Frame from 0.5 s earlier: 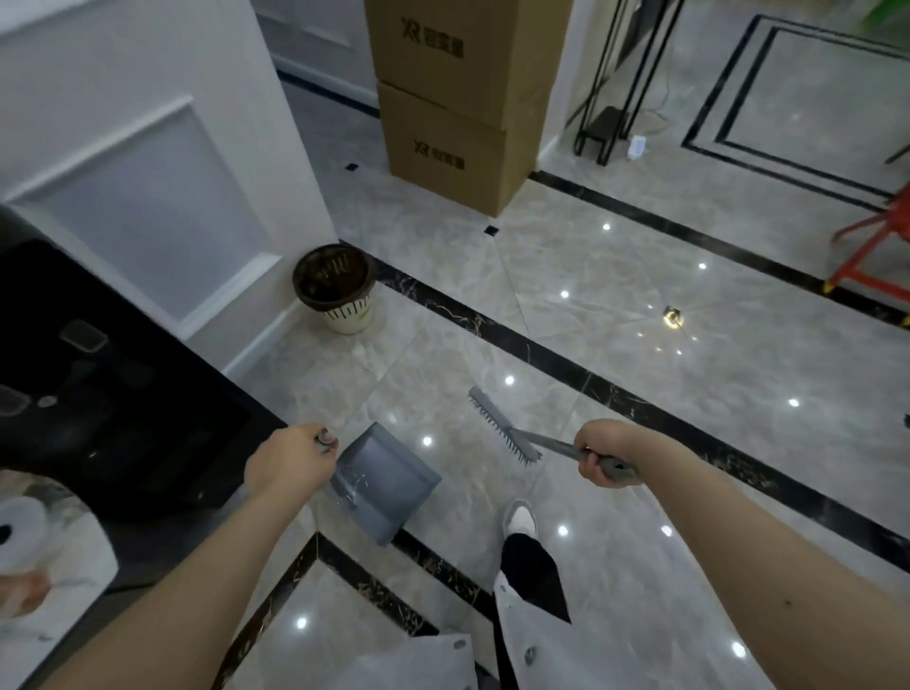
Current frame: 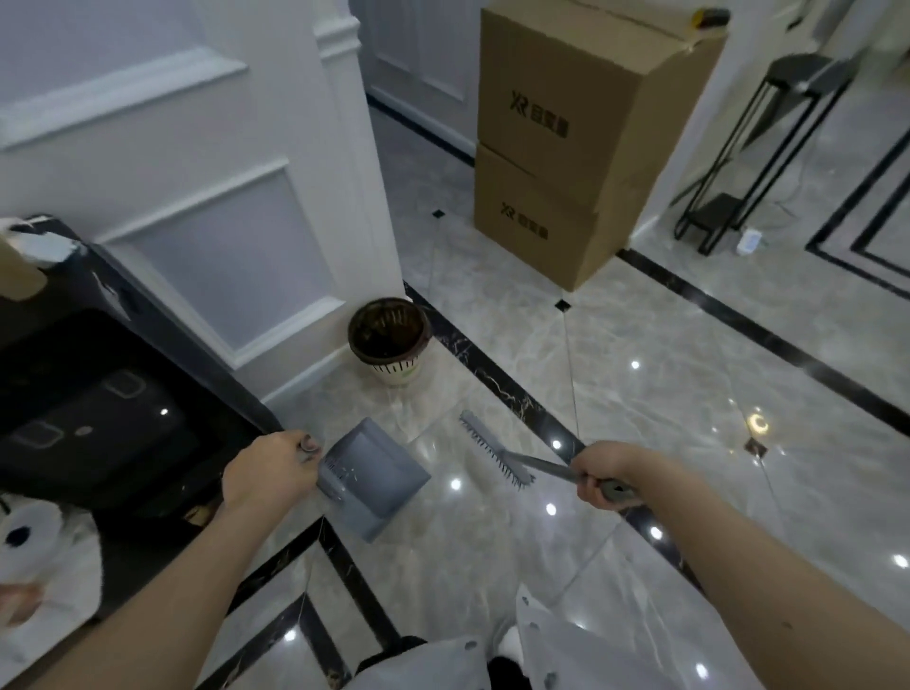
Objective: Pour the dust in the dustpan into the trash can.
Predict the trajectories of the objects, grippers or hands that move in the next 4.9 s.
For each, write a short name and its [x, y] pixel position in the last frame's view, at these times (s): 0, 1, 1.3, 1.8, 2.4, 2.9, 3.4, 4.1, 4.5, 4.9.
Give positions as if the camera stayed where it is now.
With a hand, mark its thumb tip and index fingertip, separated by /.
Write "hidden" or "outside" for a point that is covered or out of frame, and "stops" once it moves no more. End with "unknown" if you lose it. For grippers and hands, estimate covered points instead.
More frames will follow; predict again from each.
gray long-handled dustpan: [370, 477] [316, 230] [359, 206] [391, 235] [397, 245] [403, 238] [399, 235] [407, 224] [404, 211] [402, 186]
gray broom: [518, 458] [423, 295] [449, 264] [469, 237] [485, 267] [485, 256] [480, 234] [485, 240] [483, 231] [471, 235]
left hand: [308, 443]/[312, 461] [265, 212]/[272, 213] [339, 265]/[343, 248] [399, 321]/[404, 319] [413, 345]/[414, 340] [410, 307]/[415, 315] [402, 304]/[404, 311] [401, 281]/[412, 285] [387, 266]/[394, 277] [338, 198]/[346, 211]
right hand: [586, 476]/[576, 477] [436, 231]/[437, 237] [437, 213]/[441, 228] [458, 217]/[461, 226] [478, 221]/[481, 229] [479, 215]/[482, 221] [472, 202]/[473, 211] [473, 202]/[473, 211] [467, 195]/[468, 206] [441, 186]/[444, 201]

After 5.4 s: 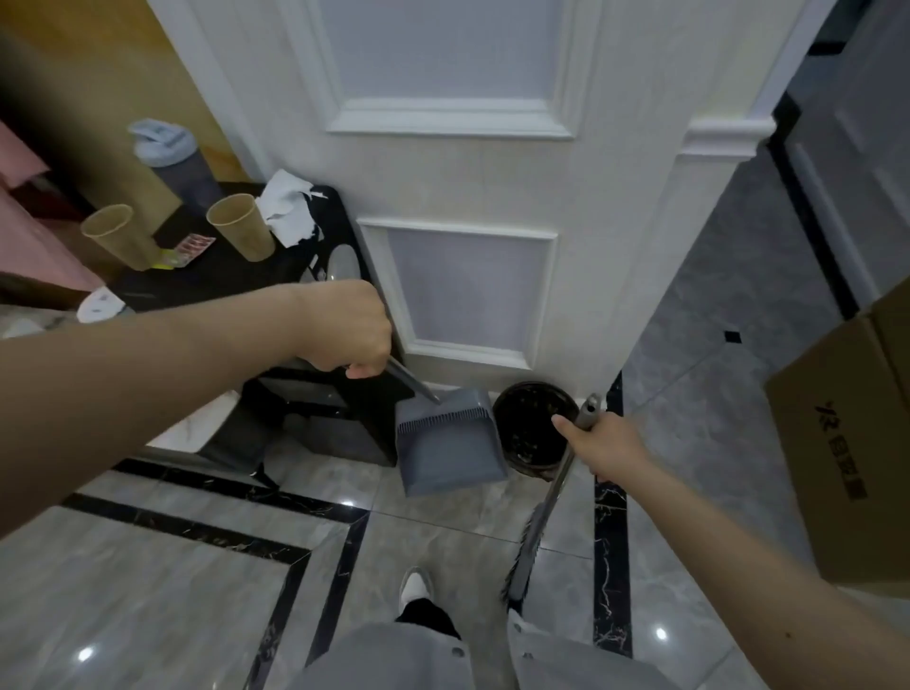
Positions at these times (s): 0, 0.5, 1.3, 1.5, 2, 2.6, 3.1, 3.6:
gray long-handled dustpan: [448, 441] [383, 410] [433, 339] [437, 341] [440, 350] [407, 327] stops
gray broom: [540, 524] [447, 446] [450, 377] [453, 366] [451, 383] [416, 351] [418, 333] [406, 337]
left hand: [356, 347]/[358, 369] [344, 333]/[358, 345] [393, 320]/[398, 324] [394, 319]/[403, 322] [417, 325]/[426, 323] [378, 346]/[379, 347] [366, 371]/[370, 377] [387, 343]/[384, 338]
right hand: [555, 414]/[582, 453] [486, 384]/[493, 415] [462, 370]/[460, 363] [463, 359]/[465, 356] [446, 372]/[453, 377] [416, 319]/[422, 330] [417, 287]/[424, 294] [436, 304]/[437, 308]

